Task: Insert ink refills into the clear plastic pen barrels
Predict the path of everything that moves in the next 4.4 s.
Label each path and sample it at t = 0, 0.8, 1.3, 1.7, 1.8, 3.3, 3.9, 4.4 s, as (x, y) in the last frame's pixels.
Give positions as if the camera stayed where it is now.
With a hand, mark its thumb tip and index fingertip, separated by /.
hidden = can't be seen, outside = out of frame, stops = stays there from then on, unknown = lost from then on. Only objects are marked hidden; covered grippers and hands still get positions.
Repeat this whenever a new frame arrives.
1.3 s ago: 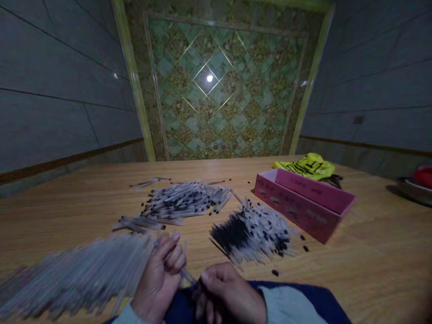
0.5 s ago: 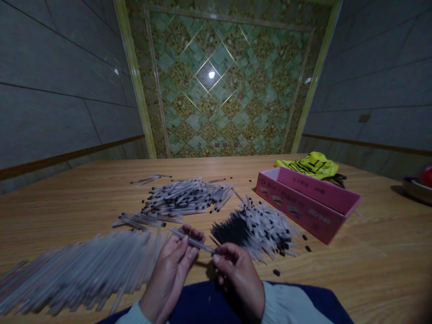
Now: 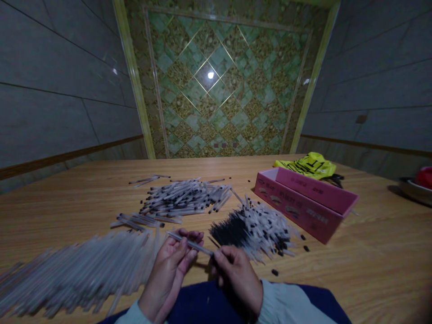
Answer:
clear plastic pen barrel: (190, 243) (190, 244) (190, 243) (180, 240) (182, 241) (234, 229) (232, 235) hidden
left hand: (192, 238)/(186, 234) (191, 241)/(185, 235) (190, 240)/(184, 235) (179, 237)/(175, 231) (182, 238)/(178, 233) (191, 247)/(193, 234) (179, 239)/(178, 231) (213, 293)/(215, 259)
right hand: (213, 250)/(212, 266) (210, 260)/(214, 256) (212, 257)/(214, 252) (223, 250)/(220, 257) (219, 247)/(217, 257) (233, 234)/(237, 240) (232, 237)/(237, 243) unknown

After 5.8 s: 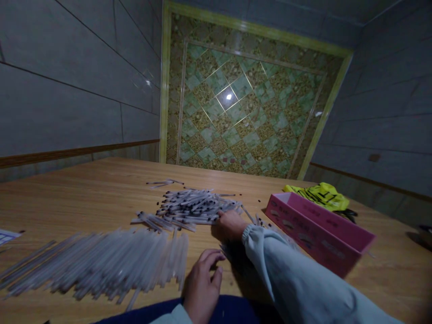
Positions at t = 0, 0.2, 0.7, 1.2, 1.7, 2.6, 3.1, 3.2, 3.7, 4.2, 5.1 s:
clear plastic pen barrel: hidden (226, 210) (237, 243) (244, 258) (263, 268) (243, 267) (234, 267) (234, 268) (232, 268) (230, 265) (229, 270)
left hand: (219, 269)/(227, 260) (218, 265)/(222, 251) (221, 260)/(222, 249) (231, 268)/(235, 280) (221, 254)/(218, 277) (222, 258)/(222, 251) (221, 268)/(230, 252) (220, 269)/(230, 256) (217, 262)/(218, 265) (214, 257)/(216, 263) (218, 261)/(214, 275)
right hand: (224, 222)/(222, 224) (226, 213)/(224, 211) (255, 230)/(255, 229) (258, 243)/(249, 253) (284, 234)/(281, 266) (267, 235)/(270, 237) (227, 289)/(229, 281) (228, 296)/(229, 285) (231, 270)/(231, 278) (228, 271)/(224, 263) (228, 274)/(224, 266)

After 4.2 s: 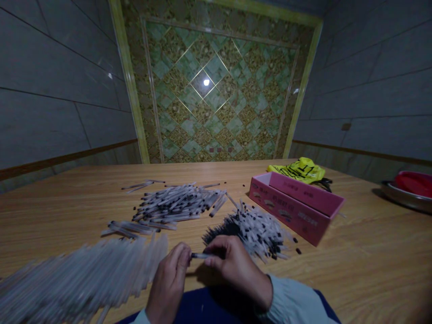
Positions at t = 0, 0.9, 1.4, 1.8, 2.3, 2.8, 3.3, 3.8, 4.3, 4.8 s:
clear plastic pen barrel: (209, 257) (208, 262) (208, 260) (208, 261) (208, 261) (211, 257) (218, 244) hidden hidden hidden
left hand: (190, 254)/(193, 259) (195, 257)/(194, 270) (193, 254)/(190, 274) (195, 255)/(193, 269) (190, 251)/(192, 273) (188, 248)/(182, 270) (189, 248)/(187, 272) (193, 250)/(189, 272) stops
right hand: (208, 263)/(204, 256) (208, 266)/(204, 259) (208, 263)/(205, 258) (207, 263)/(204, 260) (209, 261)/(206, 260) (212, 260)/(210, 256) (223, 245)/(220, 242) (222, 218)/(223, 221) (233, 209)/(234, 214) (206, 213)/(211, 215)

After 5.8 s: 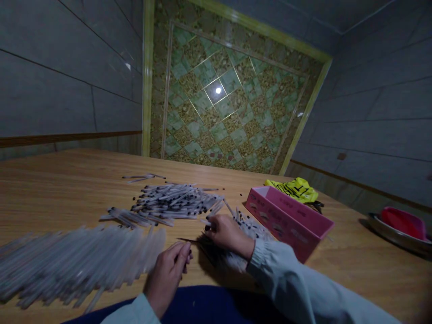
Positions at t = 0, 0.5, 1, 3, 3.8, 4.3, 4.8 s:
thin black ink refill: (191, 240) (183, 238) (198, 268) hidden hidden hidden hidden
left hand: (190, 247)/(191, 262) (185, 245)/(188, 257) (186, 246)/(187, 260) (207, 286)/(210, 267) (188, 266)/(178, 249) (187, 265)/(177, 249) (187, 263)/(181, 246)
right hand: (210, 231)/(211, 230) (189, 241)/(193, 237) (211, 232)/(212, 230) (206, 266)/(203, 260) (199, 243)/(200, 240) (190, 225)/(188, 220) (189, 228)/(190, 231)

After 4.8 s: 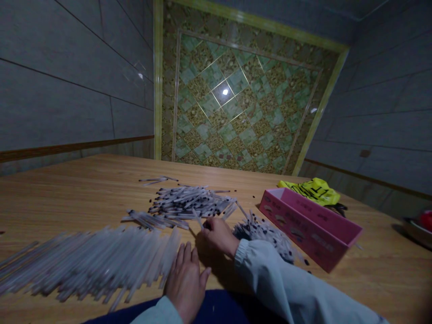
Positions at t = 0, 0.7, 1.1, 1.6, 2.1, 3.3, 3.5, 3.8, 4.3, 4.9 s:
clear plastic pen barrel: (201, 224) (206, 242) (209, 260) (207, 262) (205, 261) (205, 261) (204, 259) (203, 257) (208, 262) (179, 235)
left hand: (203, 266)/(197, 249) (204, 254)/(209, 238) (206, 265)/(212, 257) (199, 262)/(201, 265) (199, 263)/(200, 266) (201, 263)/(201, 266) (202, 263)/(203, 265) (204, 261)/(205, 259) (205, 264)/(206, 267) (187, 236)/(188, 232)
right hand: (205, 231)/(205, 234) (229, 260)/(222, 266) (231, 253)/(223, 276) (226, 257)/(222, 273) (222, 264)/(223, 262) (232, 261)/(228, 260) (253, 240)/(248, 235) (266, 234)/(263, 231) (232, 257)/(229, 263) (262, 241)/(259, 238)

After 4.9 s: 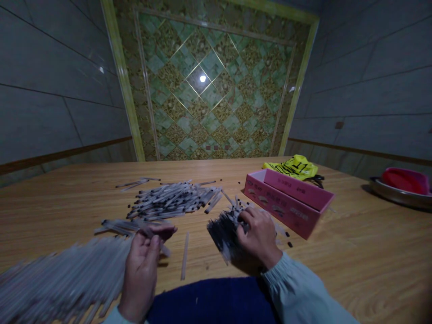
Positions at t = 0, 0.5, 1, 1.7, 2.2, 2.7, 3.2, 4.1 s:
clear plastic pen barrel: (151, 237) (182, 250) (182, 250) (181, 248) (178, 248) (179, 248) (180, 248) (212, 232)
left hand: (161, 236)/(162, 231) (185, 244)/(182, 240) (190, 247)/(186, 246) (189, 246)/(186, 246) (186, 244)/(183, 244) (190, 246)/(185, 245) (184, 240)/(184, 243) (194, 256)/(190, 241)
right hand: (242, 224)/(240, 222) (202, 253)/(195, 273) (201, 269)/(200, 278) (199, 264)/(193, 287) (199, 266)/(203, 273) (197, 267)/(199, 287) (211, 241)/(210, 252) (216, 239)/(218, 249)

